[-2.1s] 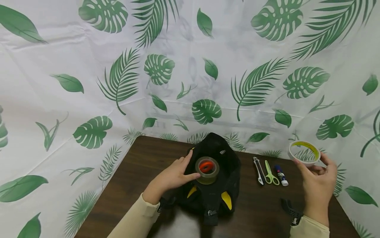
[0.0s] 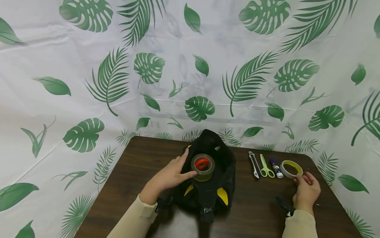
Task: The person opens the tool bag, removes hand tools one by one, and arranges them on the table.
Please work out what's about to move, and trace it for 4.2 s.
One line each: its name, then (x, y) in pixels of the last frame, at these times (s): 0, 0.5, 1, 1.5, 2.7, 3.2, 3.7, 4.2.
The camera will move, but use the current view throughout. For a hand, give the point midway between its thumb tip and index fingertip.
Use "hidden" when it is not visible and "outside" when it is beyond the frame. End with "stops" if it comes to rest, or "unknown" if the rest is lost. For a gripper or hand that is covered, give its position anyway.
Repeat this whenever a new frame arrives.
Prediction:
small orange tape roll: (202, 163) (202, 163) (202, 163) (202, 163) (202, 163) (200, 164) (203, 163) (212, 146)
right hand: (303, 172) (315, 172) (305, 166) (277, 153) (202, 151) (202, 159) (204, 158) (216, 140)

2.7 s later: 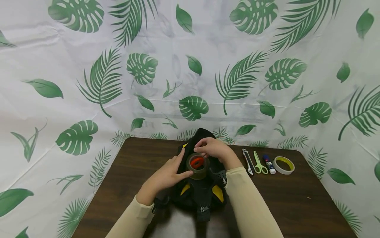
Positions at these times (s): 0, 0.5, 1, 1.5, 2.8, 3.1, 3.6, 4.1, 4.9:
small orange tape roll: (197, 162) (195, 162) (198, 161) (207, 145) (253, 181) (253, 183) stops
right hand: (197, 150) (197, 158) (199, 157) (211, 139) (259, 176) (259, 177) (257, 181) stops

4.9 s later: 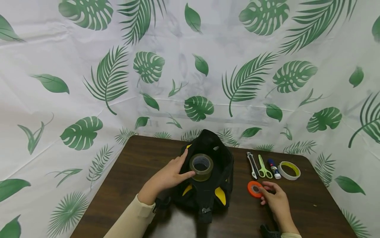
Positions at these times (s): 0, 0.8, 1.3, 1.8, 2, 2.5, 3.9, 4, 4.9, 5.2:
right hand: (262, 185) (264, 178) (254, 169) (229, 166) (221, 165) (205, 157) (203, 164) (203, 165) (203, 158) (205, 156)

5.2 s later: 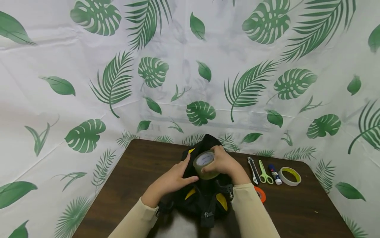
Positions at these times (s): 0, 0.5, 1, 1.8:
wide clear packing tape roll: (206, 165) (217, 155) (252, 164) (289, 197)
right hand: (208, 159) (221, 148) (255, 160) (293, 192)

